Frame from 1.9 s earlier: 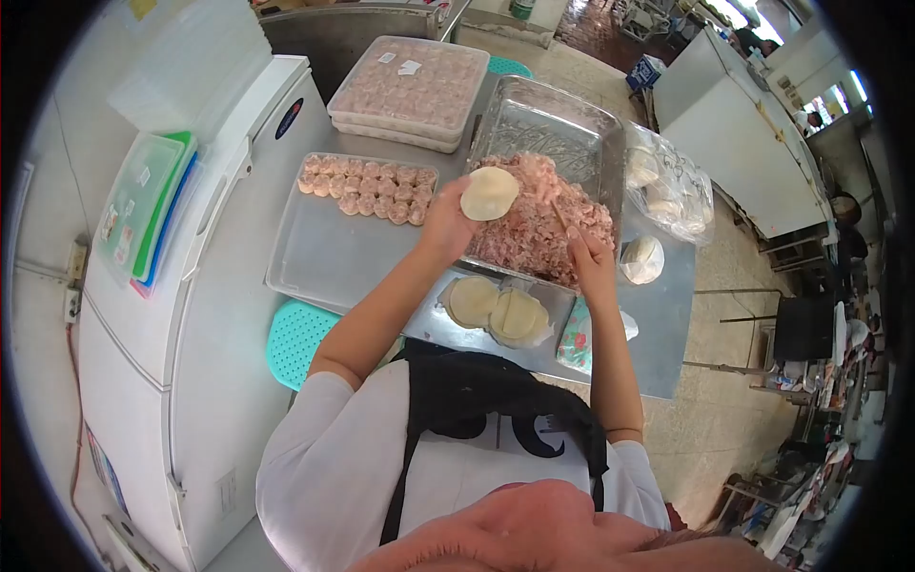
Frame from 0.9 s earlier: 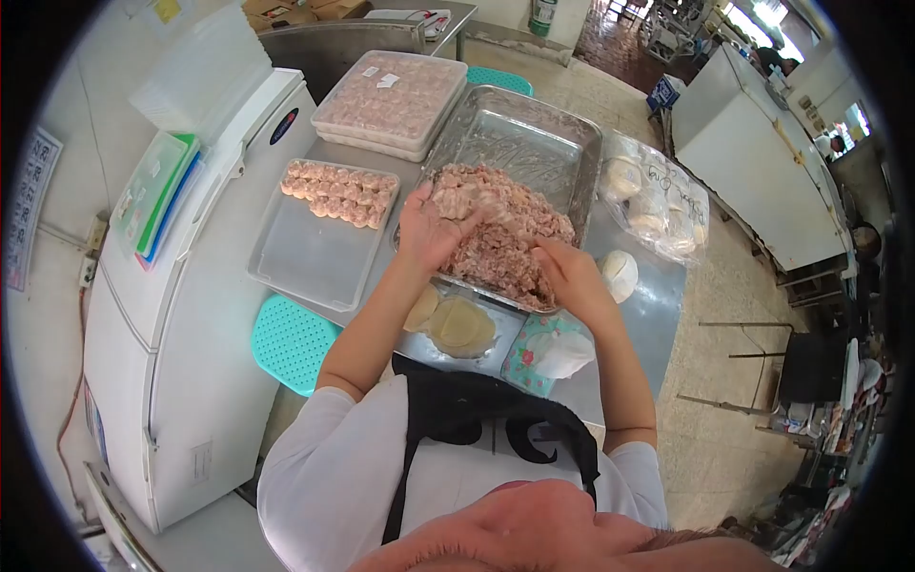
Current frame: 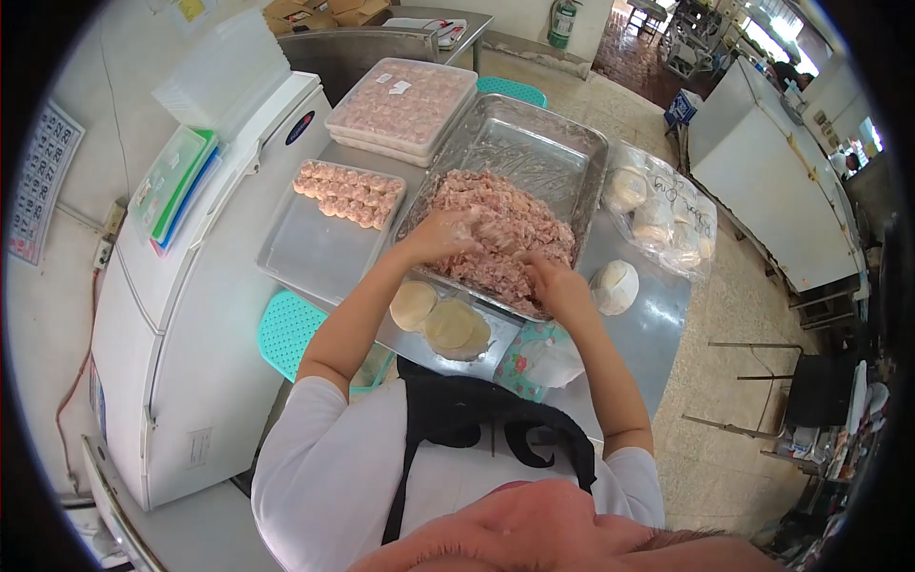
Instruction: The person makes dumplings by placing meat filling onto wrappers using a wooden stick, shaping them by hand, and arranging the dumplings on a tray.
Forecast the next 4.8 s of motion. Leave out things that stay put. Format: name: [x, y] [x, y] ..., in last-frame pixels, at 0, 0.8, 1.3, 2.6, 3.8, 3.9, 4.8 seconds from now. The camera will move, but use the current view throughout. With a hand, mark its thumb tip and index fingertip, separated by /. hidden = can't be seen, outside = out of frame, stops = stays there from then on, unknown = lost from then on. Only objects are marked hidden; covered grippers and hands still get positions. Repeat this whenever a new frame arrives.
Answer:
flat wooden stick: [506, 253] [482, 256] [404, 258] [463, 256] [487, 274] [493, 270] [480, 287]
round dumpling wrapper: [466, 229] [431, 229] [379, 233] [431, 233] [313, 203] stops
left hand: [477, 253]/[475, 228] [441, 259]/[453, 220] [383, 253]/[389, 234] [436, 257]/[441, 229] [317, 211]/[305, 186] [321, 209]/[310, 181] [452, 332]/[459, 322]
right hand: [531, 272]/[531, 262] [519, 275]/[526, 262] [429, 281]/[445, 296] [490, 289]/[496, 272] [490, 309]/[486, 302] [491, 309]/[485, 307] [488, 290]/[505, 298]

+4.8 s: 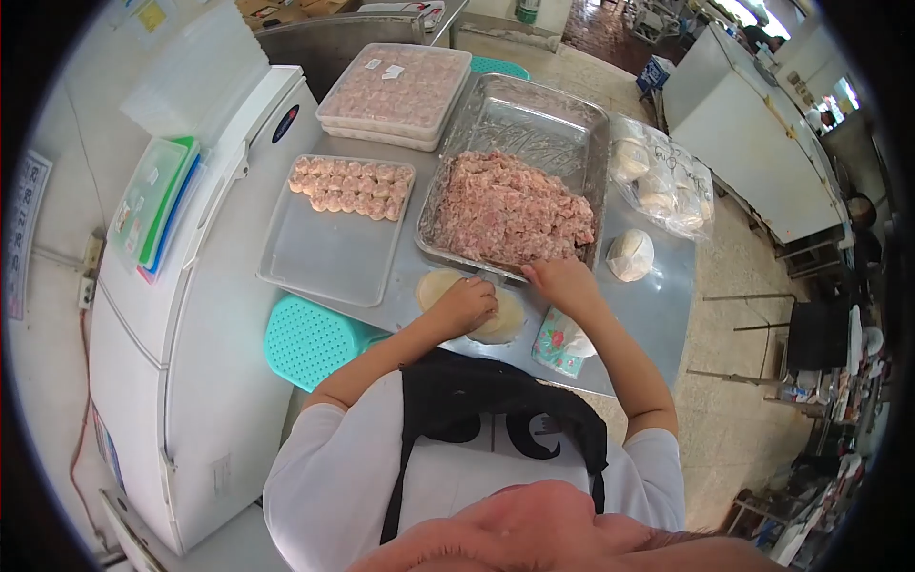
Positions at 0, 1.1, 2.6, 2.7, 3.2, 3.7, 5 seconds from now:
flat wooden stick: [518, 267] hidden [516, 223] [512, 216] [550, 235] [534, 237] [409, 215]
round dumpling wrapper: [483, 302] [381, 248] [470, 200] [467, 205] [495, 210] [481, 219] [329, 217]
left hand: [490, 317]/[495, 305] [385, 248]/[393, 239] [421, 164]/[473, 169] [429, 169]/[474, 176] [516, 224]/[514, 170] [499, 236]/[492, 220] [338, 239]/[336, 205]
right hand: [528, 270]/[543, 276] [499, 192]/[506, 195] [546, 249]/[551, 236] [546, 247]/[548, 232] [579, 245]/[570, 246] [563, 255]/[561, 236] [432, 249]/[434, 238]

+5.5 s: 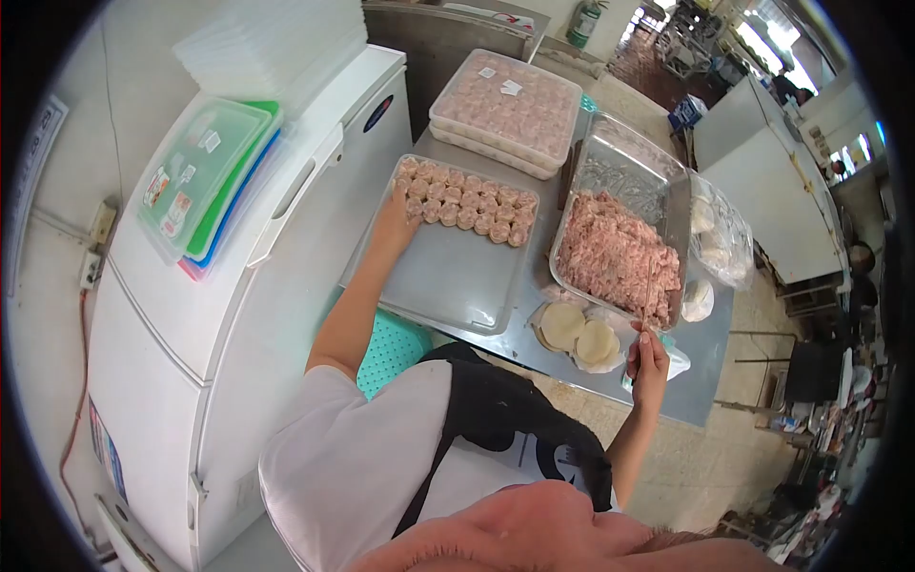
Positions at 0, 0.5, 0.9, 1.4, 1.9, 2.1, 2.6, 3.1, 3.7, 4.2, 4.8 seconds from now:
flat wooden stick: [643, 305] [647, 286] [653, 285] [686, 308] [657, 312] [645, 314] [609, 286] [639, 276] [654, 295] [643, 278] [652, 287]
round dumpling wrapper: hidden [570, 326] [577, 326] [584, 324] [557, 286] [531, 275] [512, 253] [621, 257] [606, 261] [615, 261] [625, 268]
left hand: [418, 216]/[401, 187] [448, 231]/[446, 201] [584, 337]/[587, 322] [593, 320]/[584, 314] [568, 282]/[564, 273] [538, 272]/[532, 259] [513, 252]/[507, 246] [600, 214]/[635, 232] [582, 226]/[616, 241] [608, 216]/[631, 232] [638, 300]/[646, 280]
right hand: [646, 333]/[635, 325] [666, 301]/[671, 310] [669, 295]/[675, 301] [695, 314]/[695, 313] [670, 324]/[670, 326] [656, 323]/[655, 327] [627, 298]/[626, 302] [646, 297]/[651, 282] [669, 317]/[671, 309] [665, 315]/[667, 300] [676, 321]/[675, 309]

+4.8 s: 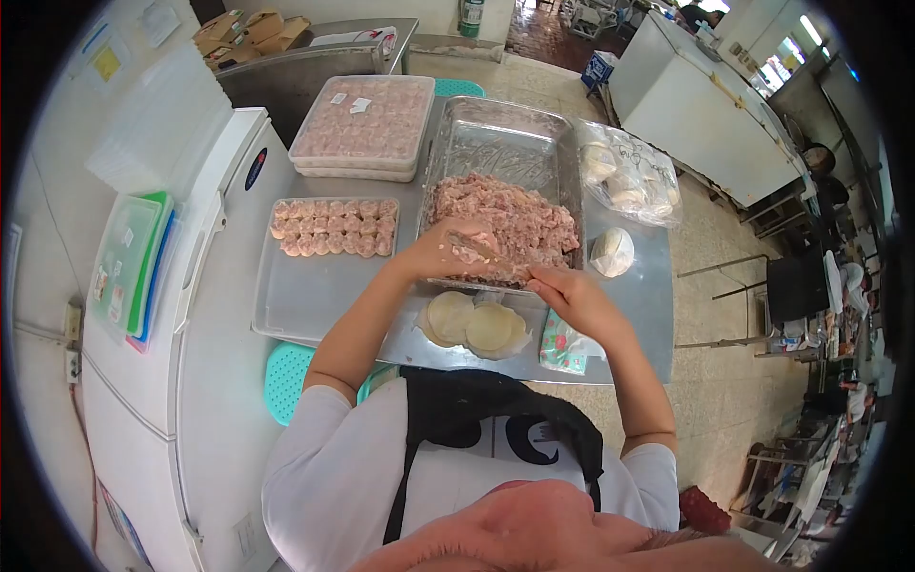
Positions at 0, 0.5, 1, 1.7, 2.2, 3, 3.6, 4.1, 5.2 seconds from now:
flat wooden stick: [495, 257] [529, 265] [520, 262] [699, 254] [659, 324] [648, 337] [657, 328] [668, 320] [473, 252]
round dumpling wrapper: [466, 246] [464, 248] [469, 253] [434, 230] [386, 232] [466, 150] [479, 156] [443, 182] [374, 257]
left hand: [485, 276]/[494, 251] [475, 272]/[478, 238] [490, 270]/[484, 250] [462, 234]/[447, 222] [419, 222]/[381, 213] [479, 145]/[470, 143] [491, 149]/[482, 147] [465, 181]/[451, 167] [390, 288]/[381, 256]
right hand: [536, 287]/[535, 273] [564, 284]/[565, 274] [554, 285]/[554, 271] [699, 277]/[698, 272] [663, 335]/[663, 342] [657, 347]/[657, 350] [664, 339]/[663, 344] [673, 332]/[671, 338] [495, 264]/[499, 252]

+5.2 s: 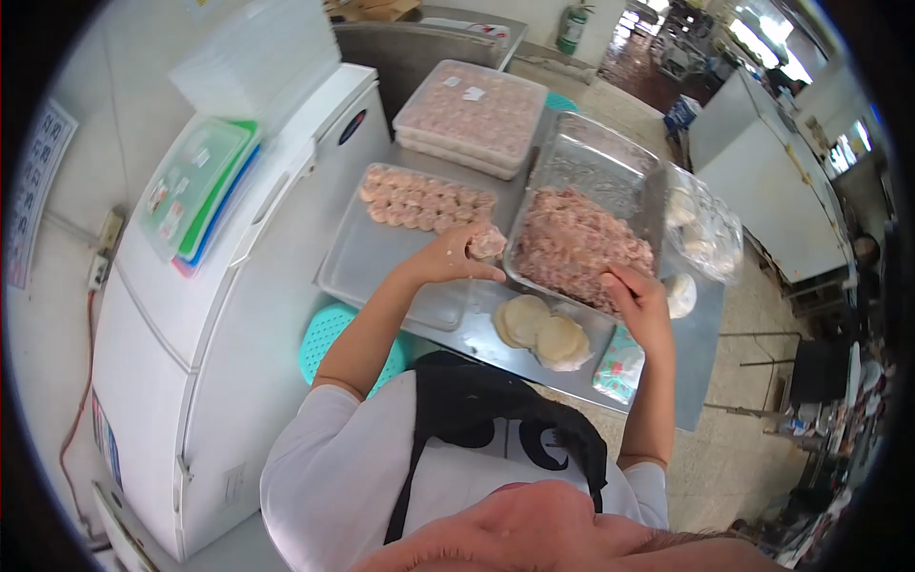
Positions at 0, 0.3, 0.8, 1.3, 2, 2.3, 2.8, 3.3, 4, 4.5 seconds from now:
flat wooden stick: [586, 263] [580, 266] [588, 270] [573, 266] [590, 266] [632, 303] [648, 297] [638, 316] [611, 305] [599, 301]
round dumpling wrapper: [486, 243] [375, 226] [359, 208] stops
left hand: [497, 277]/[490, 244] [380, 238]/[370, 218] [361, 222]/[359, 199] [364, 221]/[358, 198] [390, 227]/[384, 199] [476, 311]/[482, 277] [496, 313]/[504, 285] [557, 330]/[553, 325] [553, 311]/[556, 310] [544, 315]/[540, 305]
right hand: [605, 279]/[608, 269] [589, 291]/[586, 283] [588, 290]/[583, 283] [573, 287]/[568, 282] [612, 303]/[614, 294] [664, 312]/[671, 317] [658, 306]/[662, 309] [651, 327]/[651, 329] [623, 321]/[623, 323] [609, 302]/[617, 310]

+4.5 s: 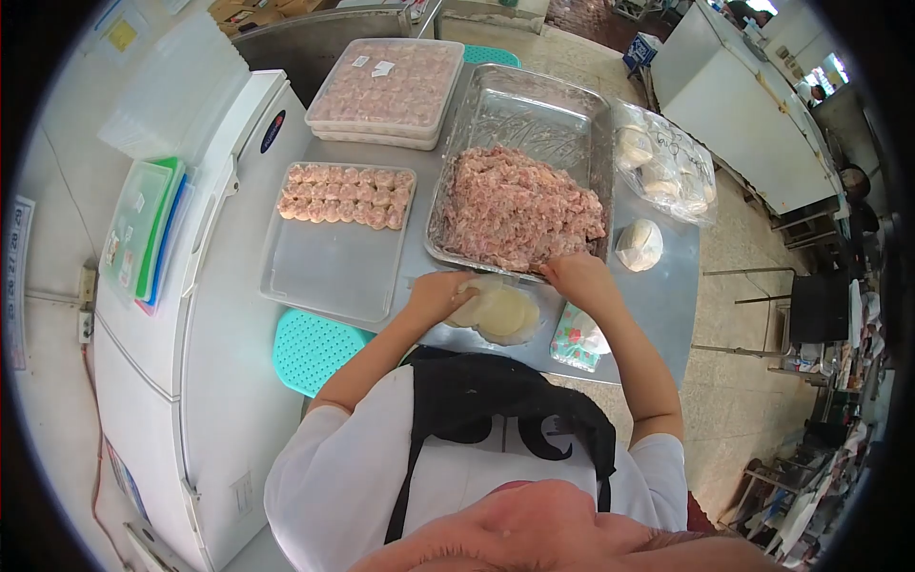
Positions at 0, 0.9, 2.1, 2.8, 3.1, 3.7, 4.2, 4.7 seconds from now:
flat wooden stick: [535, 267] [562, 227] [575, 263] [558, 231] [598, 244] [574, 238] [546, 251] [506, 248]
round dumpling wrapper: [466, 297] [501, 213] [510, 225] [506, 224] [532, 231] [513, 230] [487, 233] [360, 210]
left hand: [475, 291]/[472, 280] [474, 189]/[506, 194] [534, 250]/[538, 187] [529, 243]/[520, 214] [555, 257]/[557, 207] [536, 248]/[529, 211] [511, 258]/[505, 228] [373, 227]/[365, 201]
right hand: [546, 268]/[559, 274] [567, 229]/[558, 239] [601, 275]/[587, 262] [586, 252]/[583, 238] [627, 265]/[616, 249] [598, 258]/[596, 250] [585, 283]/[586, 266] [529, 288]/[534, 270]

